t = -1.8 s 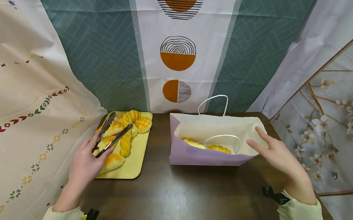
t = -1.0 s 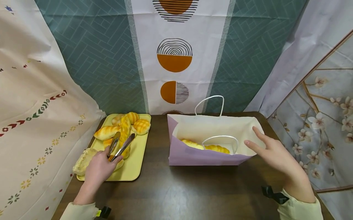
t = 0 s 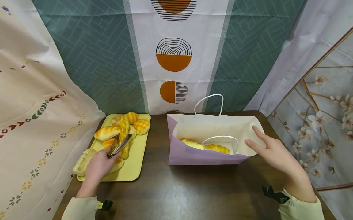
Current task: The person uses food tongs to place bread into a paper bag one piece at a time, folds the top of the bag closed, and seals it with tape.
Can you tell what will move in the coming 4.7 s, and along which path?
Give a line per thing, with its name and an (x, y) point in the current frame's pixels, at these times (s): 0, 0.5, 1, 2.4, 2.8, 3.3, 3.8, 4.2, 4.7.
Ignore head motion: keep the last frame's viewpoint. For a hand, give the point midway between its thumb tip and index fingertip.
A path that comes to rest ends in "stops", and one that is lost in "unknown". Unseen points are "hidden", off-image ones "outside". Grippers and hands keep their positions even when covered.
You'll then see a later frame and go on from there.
black metal food tongs: (117, 148) (116, 147) (116, 148) (120, 140) (123, 140) (125, 138) (136, 128) (166, 126) (183, 131)
long twisted yellow bread: (125, 135) (124, 134) (126, 132) (135, 122) (140, 123) (145, 123) (155, 113) (190, 118) (209, 132)
left hand: (114, 150) (113, 150) (112, 149) (117, 142) (120, 142) (124, 140) (132, 132) (159, 127) (185, 132)

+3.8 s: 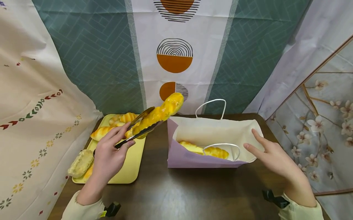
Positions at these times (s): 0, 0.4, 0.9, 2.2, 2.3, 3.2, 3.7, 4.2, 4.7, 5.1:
black metal food tongs: (135, 130) (167, 128) (185, 134) (210, 139) (212, 139) (213, 128) (208, 130) (191, 127) (145, 137) (110, 152)
long twisted yellow bread: (157, 115) (196, 123) (214, 138) (219, 143) (220, 143) (211, 147) stops
left hand: (131, 133) (160, 129) (186, 135) (201, 137) (201, 139) (207, 132) (205, 129) (193, 128) (145, 139) (108, 153)

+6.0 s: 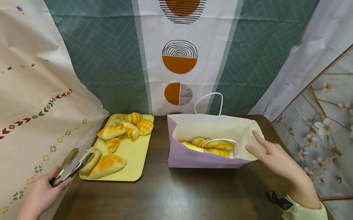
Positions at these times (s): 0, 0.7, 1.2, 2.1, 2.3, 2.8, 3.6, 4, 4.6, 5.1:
black metal food tongs: (69, 169) (75, 173) (76, 173) (75, 172) (74, 172) (75, 167) (101, 152) (113, 147) (132, 137) (151, 131)
pale cream ridged bread: (90, 160) (90, 160) (90, 161) (90, 161) (90, 160) (91, 152) (119, 137) (131, 135) (150, 125) (173, 121)
left hand: (62, 171) (67, 177) (70, 176) (69, 176) (69, 175) (70, 168) (97, 153) (109, 148) (126, 139) (146, 134)

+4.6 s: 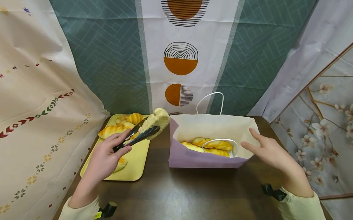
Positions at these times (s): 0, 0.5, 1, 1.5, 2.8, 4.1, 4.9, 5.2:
black metal food tongs: (134, 136) (154, 130) (172, 125) (185, 125) (206, 134) (212, 135) (199, 127) (184, 129)
pale cream ridged bread: (154, 123) (176, 120) (195, 119) (210, 123) (226, 138) (217, 154) stops
left hand: (129, 138) (148, 133) (167, 128) (182, 127) (203, 134) (210, 138) (195, 129) (180, 130)
right hand: (246, 136) (245, 134) (245, 136) (244, 138) (243, 147) (243, 147) (242, 139) (242, 138)

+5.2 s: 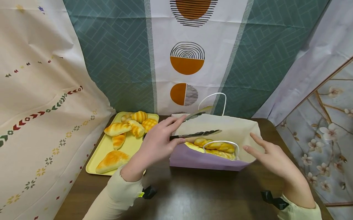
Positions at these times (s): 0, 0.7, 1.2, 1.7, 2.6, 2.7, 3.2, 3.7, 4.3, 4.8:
black metal food tongs: (189, 128) (141, 137) (117, 145) (99, 159) (94, 161) (95, 162) (95, 163) (97, 164) (100, 164) (102, 165)
triangular golden bread: (113, 161) (113, 161) (113, 161) (113, 161) (113, 161) (113, 161) (113, 161) (116, 161) (119, 160) (121, 160)
left hand: (185, 129) (138, 138) (113, 148) (96, 160) (89, 163) (88, 165) (88, 166) (90, 167) (95, 167) (95, 168)

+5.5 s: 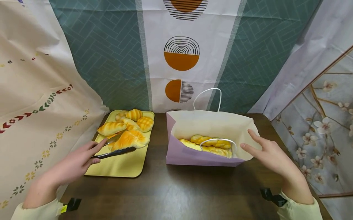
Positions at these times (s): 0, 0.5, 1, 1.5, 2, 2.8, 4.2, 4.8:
black metal food tongs: (110, 148) (125, 125) (171, 122) (179, 125) (177, 126) (176, 129) (148, 112) (115, 140)
triangular golden bread: (129, 141) (148, 119) (197, 123) (192, 130) (188, 132) (188, 138) (181, 141) (181, 141)
left hand: (102, 150) (116, 130) (165, 123) (175, 121) (171, 124) (171, 128) (142, 119) (110, 145)

